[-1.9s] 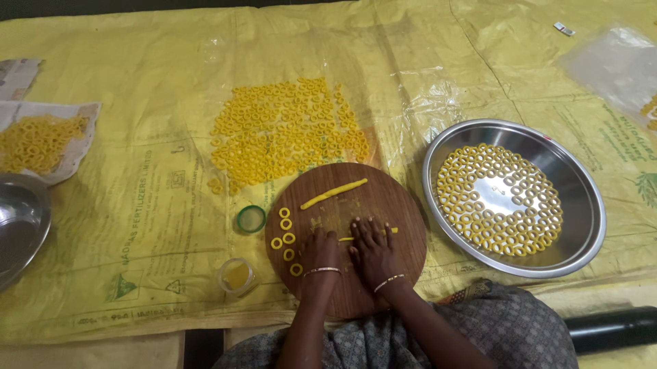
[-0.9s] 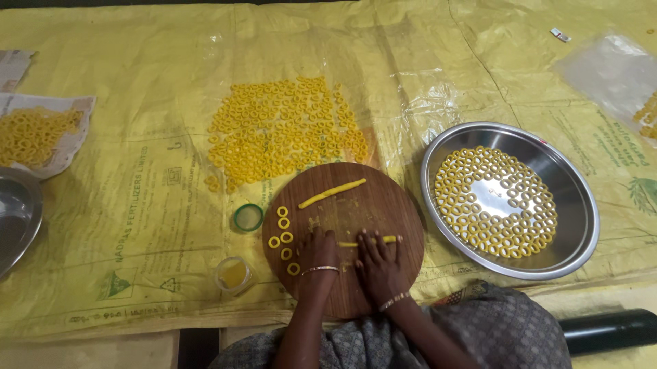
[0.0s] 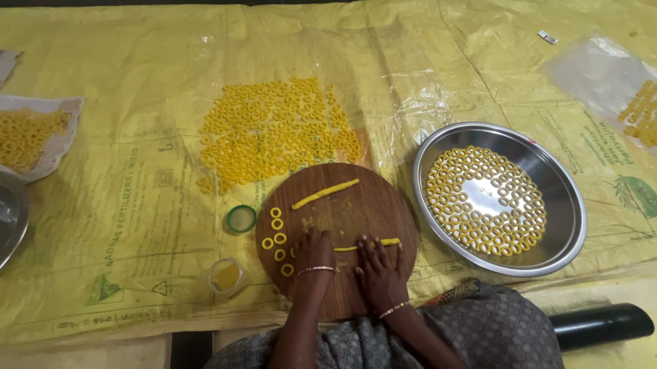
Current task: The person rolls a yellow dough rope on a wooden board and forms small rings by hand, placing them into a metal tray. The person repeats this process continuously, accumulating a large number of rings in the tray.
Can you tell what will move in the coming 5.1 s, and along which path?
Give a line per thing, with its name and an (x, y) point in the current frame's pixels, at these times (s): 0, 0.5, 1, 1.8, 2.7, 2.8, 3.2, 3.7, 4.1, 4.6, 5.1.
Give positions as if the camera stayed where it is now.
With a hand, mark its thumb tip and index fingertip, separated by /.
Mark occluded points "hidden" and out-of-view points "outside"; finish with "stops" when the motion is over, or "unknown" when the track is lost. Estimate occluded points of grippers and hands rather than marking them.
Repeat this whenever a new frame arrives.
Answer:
short yellow dough rope: (370, 245) (368, 242) (369, 237) (369, 236) (369, 234) (367, 231) (377, 237) (380, 238) stops
left hand: (328, 246)/(327, 238) (329, 248)/(327, 242) (329, 247)/(327, 240) (329, 249)/(328, 240) (328, 251)/(328, 239) (329, 250)/(328, 237) (348, 247)/(347, 237) (353, 243)/(350, 239) (360, 239)/(359, 246) (361, 238)/(360, 240) (362, 242)/(359, 240)
right hand: (357, 267)/(361, 240) (357, 259)/(361, 232) (362, 252)/(365, 225) (369, 259)/(368, 233) (362, 255)/(367, 228) (360, 246)/(365, 219) (386, 251)/(382, 226) (370, 260)/(367, 251) (366, 258)/(365, 254) (376, 248)/(372, 242) (371, 247)/(369, 244)

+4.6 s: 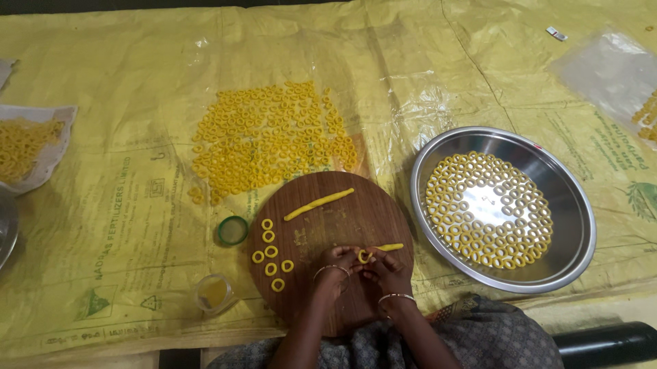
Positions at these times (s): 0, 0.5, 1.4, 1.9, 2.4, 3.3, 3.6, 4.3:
short yellow dough rope: (382, 248) (381, 248) (388, 248) (386, 248) (387, 250) (394, 259) stops
small yellow dough ring: hidden hidden hidden hidden hidden (335, 248) (343, 252) (351, 255)
left hand: (359, 248)/(357, 249) (359, 252)/(357, 249) (359, 255)/(356, 254) (359, 257)/(354, 255) (357, 262)/(352, 258) (334, 239)/(334, 236) (341, 243)/(339, 238) (349, 251)/(349, 249)
right hand: (373, 258)/(369, 253) (367, 258)/(366, 255) (364, 266)/(359, 250) (367, 265)/(361, 255) (364, 269)/(359, 259) (363, 256)/(361, 249) (359, 251)/(354, 246) (359, 253)/(355, 248)

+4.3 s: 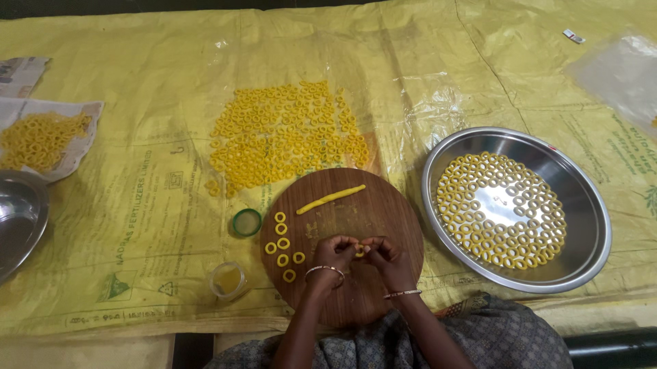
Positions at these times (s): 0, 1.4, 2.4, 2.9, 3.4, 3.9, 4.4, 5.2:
small yellow dough ring: (359, 251) (362, 254) (362, 254) (363, 257) (356, 243) (361, 244) (362, 243) (342, 227)
left hand: (357, 247)/(358, 245) (356, 248)/(355, 243) (356, 249)/(358, 241) (361, 251)/(359, 250) (353, 242)/(349, 237) (352, 239)/(352, 233) (354, 241)/(355, 237) (327, 218)/(315, 209)
right hand: (368, 249)/(363, 244) (371, 248)/(364, 245) (372, 247)/(365, 246) (370, 250)/(363, 247) (369, 250)/(362, 246) (371, 248)/(366, 245) (372, 246)/(368, 245) (354, 234)/(351, 237)

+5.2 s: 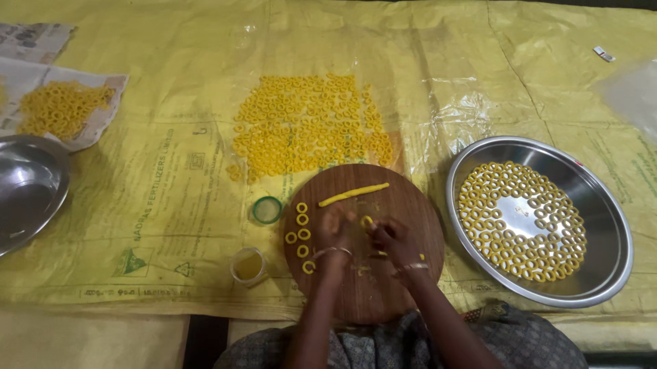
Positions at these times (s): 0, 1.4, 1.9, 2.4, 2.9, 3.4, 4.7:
short yellow dough rope: (419, 256) (419, 256) (398, 254) (381, 243) (378, 235) hidden (378, 230)
small yellow dough ring: (368, 222) (315, 236) (315, 236) (315, 236) (315, 236) (315, 236) hidden
left hand: (352, 212)/(340, 202) (294, 201)/(293, 195) (306, 202)/(306, 197) (309, 206)/(309, 201) (312, 205)/(313, 200) (313, 205)/(313, 200) (318, 211)/(319, 205)
right hand: (376, 230)/(373, 233) (324, 228)/(325, 225) (394, 263)/(390, 249) (375, 258)/(373, 239) (380, 242)/(369, 229) (367, 251)/(364, 239) (350, 247)/(351, 220)

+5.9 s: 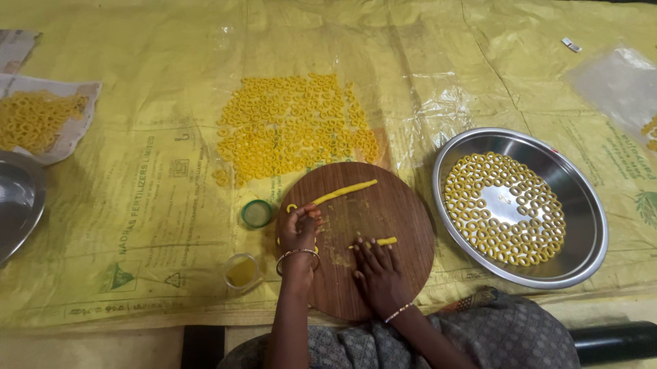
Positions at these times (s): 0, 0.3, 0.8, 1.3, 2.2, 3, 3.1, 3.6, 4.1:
right hand: (356, 272)/(357, 244) (353, 249)/(355, 223) (356, 248)/(356, 222) (358, 249)/(357, 224) (361, 262)/(362, 235) (368, 265)/(368, 239) (367, 268)/(369, 242) stops

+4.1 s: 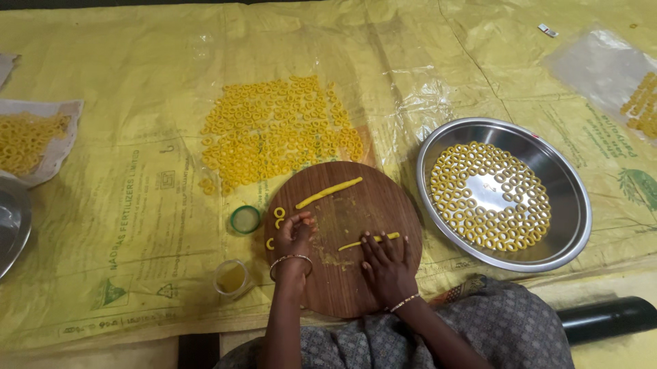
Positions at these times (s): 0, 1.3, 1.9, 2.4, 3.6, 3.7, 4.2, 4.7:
short yellow dough rope: (372, 240) (372, 232) (368, 229) (369, 230) (383, 237) stops
left hand: (308, 220)/(308, 215) (312, 219)/(313, 215) (314, 221)/(315, 216) (320, 226)/(321, 223) (367, 240)/(362, 241) stops
right hand: (365, 262)/(364, 235) (366, 253)/(364, 228) (365, 241)/(367, 216) (367, 243)/(369, 217) (369, 256)/(369, 250) (368, 256)/(369, 250) (373, 253)/(371, 248) (380, 249)/(376, 241)

